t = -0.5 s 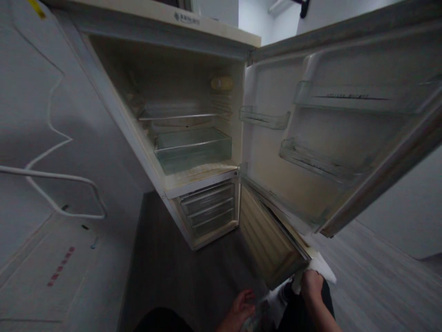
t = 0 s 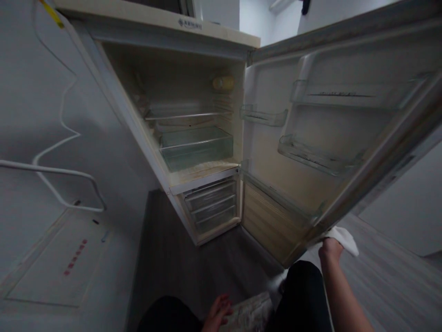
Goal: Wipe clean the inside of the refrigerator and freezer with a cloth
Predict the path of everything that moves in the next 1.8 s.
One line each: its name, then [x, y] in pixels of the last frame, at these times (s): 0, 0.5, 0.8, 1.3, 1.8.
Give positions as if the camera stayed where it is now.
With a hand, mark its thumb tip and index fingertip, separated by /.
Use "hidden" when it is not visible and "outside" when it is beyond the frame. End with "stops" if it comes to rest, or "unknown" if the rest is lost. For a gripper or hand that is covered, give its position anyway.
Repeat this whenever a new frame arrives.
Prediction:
white cloth: [343, 240] [368, 249] [339, 236] [339, 230] [324, 231]
large refrigerator door with clear shelves: [325, 132] [325, 132] [326, 130] [327, 130] [322, 123]
left hand: [228, 302]/[229, 298] [233, 304]/[234, 301] [230, 306]/[232, 302] [229, 307]/[230, 305] [225, 309]/[227, 308]
right hand: [330, 231]/[330, 228] [340, 243]/[341, 237] [322, 237]/[321, 228] [325, 231]/[321, 220] [313, 230]/[313, 217]

